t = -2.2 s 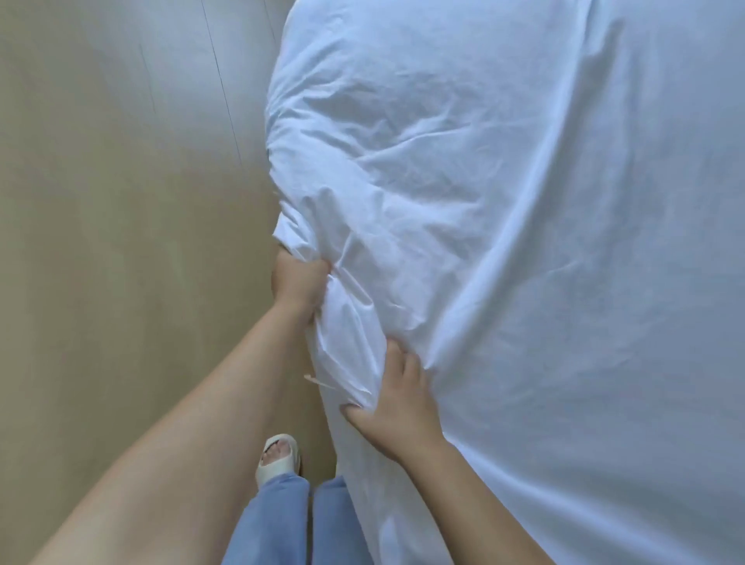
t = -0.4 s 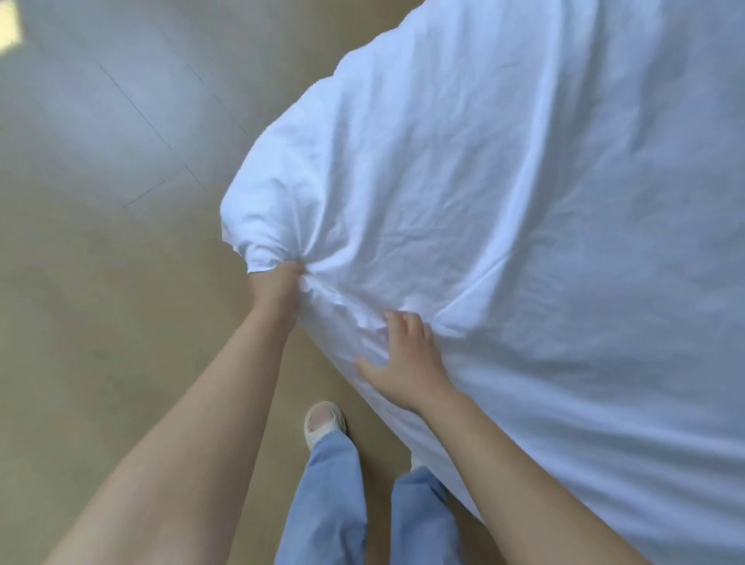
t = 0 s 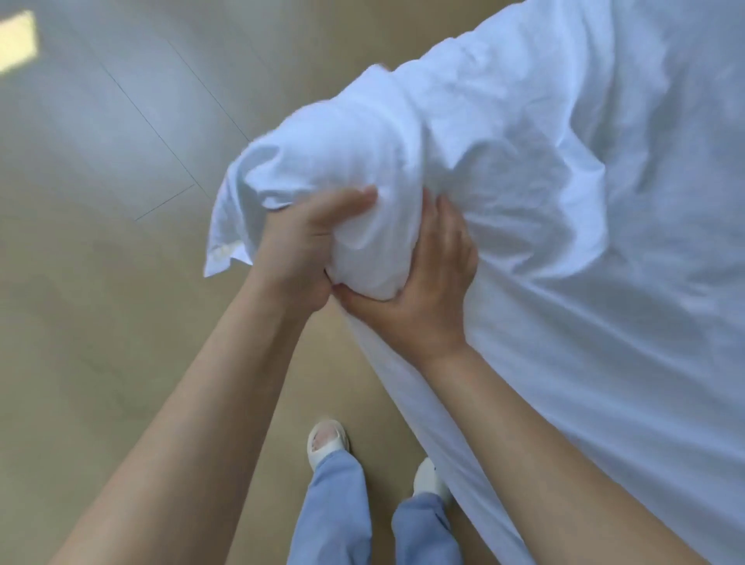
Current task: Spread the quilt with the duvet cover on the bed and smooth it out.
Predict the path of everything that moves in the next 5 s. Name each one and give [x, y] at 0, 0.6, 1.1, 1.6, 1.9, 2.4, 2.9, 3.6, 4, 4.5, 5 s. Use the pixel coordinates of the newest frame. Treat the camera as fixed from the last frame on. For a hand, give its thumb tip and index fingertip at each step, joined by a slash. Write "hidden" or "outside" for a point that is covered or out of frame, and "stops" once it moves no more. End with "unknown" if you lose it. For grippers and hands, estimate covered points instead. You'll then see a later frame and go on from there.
white quilt in duvet cover: [570, 233] [532, 266] [669, 344] outside outside outside outside [712, 258] stops
left hand: [382, 198]/[387, 175] [369, 273]/[330, 270] [636, 400]/[634, 350] outside outside outside outside outside outside [527, 30]/[506, 27] outside
right hand: [329, 275]/[429, 185] [438, 346]/[432, 293] [666, 423]/[691, 397] outside outside outside outside outside outside [618, 77]/[604, 106] [480, 5]/[493, 34]

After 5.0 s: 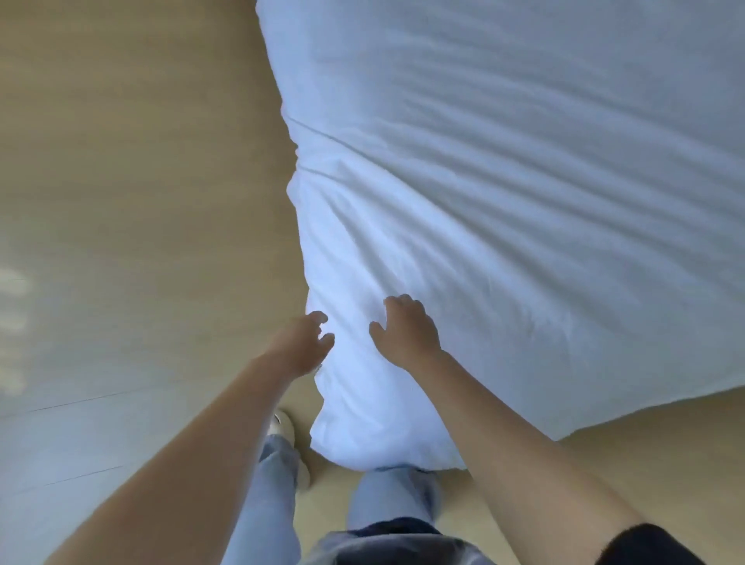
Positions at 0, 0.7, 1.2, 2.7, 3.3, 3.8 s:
white quilt in duvet cover: [524, 198] [455, 255] [443, 255] [432, 364] [441, 320] [526, 158]
left hand: [327, 331]/[320, 314] [353, 310]/[358, 287] [333, 319]/[334, 321] [348, 434]/[351, 451] [333, 408]/[332, 412] [128, 170]/[116, 174]
right hand: [375, 318]/[389, 306] [380, 313]/[382, 318] [369, 351]/[370, 348] [365, 459]/[362, 466] [351, 443]/[352, 438] [200, 160]/[220, 180]

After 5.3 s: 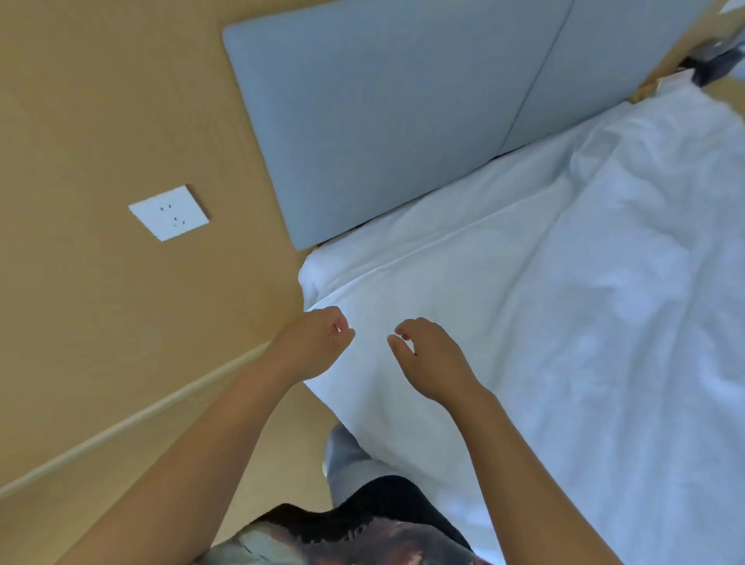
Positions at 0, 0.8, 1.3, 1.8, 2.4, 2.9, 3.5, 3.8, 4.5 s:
white quilt in duvet cover: [594, 326] [507, 272] [459, 169] [476, 289] [474, 270] [493, 297] [705, 517] outside outside
left hand: [351, 325]/[347, 330] [410, 271]/[401, 273] [385, 163]/[376, 172] [345, 258]/[343, 263] [379, 227]/[373, 240] [423, 269]/[431, 250] [666, 537]/[654, 486] outside outside
right hand: [392, 332]/[394, 326] [422, 259]/[444, 268] [427, 153]/[432, 153] [357, 236]/[368, 234] [399, 243]/[428, 240] [431, 265]/[453, 255] [688, 528]/[730, 525] outside outside

